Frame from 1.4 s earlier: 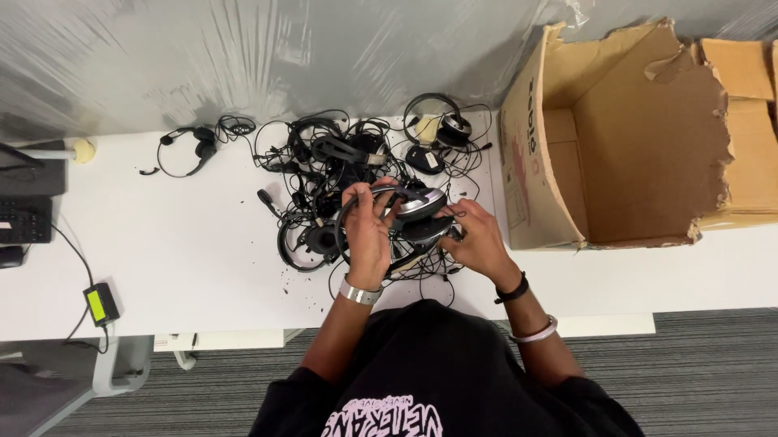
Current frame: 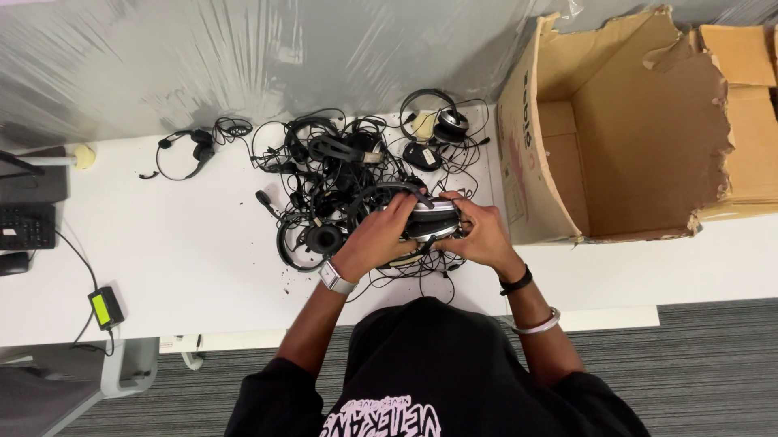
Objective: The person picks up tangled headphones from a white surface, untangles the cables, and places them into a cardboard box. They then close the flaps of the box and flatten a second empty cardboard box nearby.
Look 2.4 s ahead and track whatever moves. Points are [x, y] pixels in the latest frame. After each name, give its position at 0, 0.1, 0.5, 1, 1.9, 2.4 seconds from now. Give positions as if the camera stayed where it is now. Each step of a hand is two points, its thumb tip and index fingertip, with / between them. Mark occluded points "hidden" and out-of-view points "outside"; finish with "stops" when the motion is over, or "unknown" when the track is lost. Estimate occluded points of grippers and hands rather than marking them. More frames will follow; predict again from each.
black and silver headphones: [413, 215] [412, 216] [400, 211] [388, 200] [416, 213] [386, 196]
left hand: [415, 245]/[417, 194] [421, 247]/[420, 193] [410, 237]/[399, 195] [400, 224]/[384, 184] [422, 248]/[417, 196] [395, 227]/[390, 183]
right hand: [435, 245]/[438, 199] [434, 247]/[438, 198] [474, 193]/[460, 184] [446, 215]/[442, 218] [426, 185]/[427, 187] [411, 262]/[417, 256]

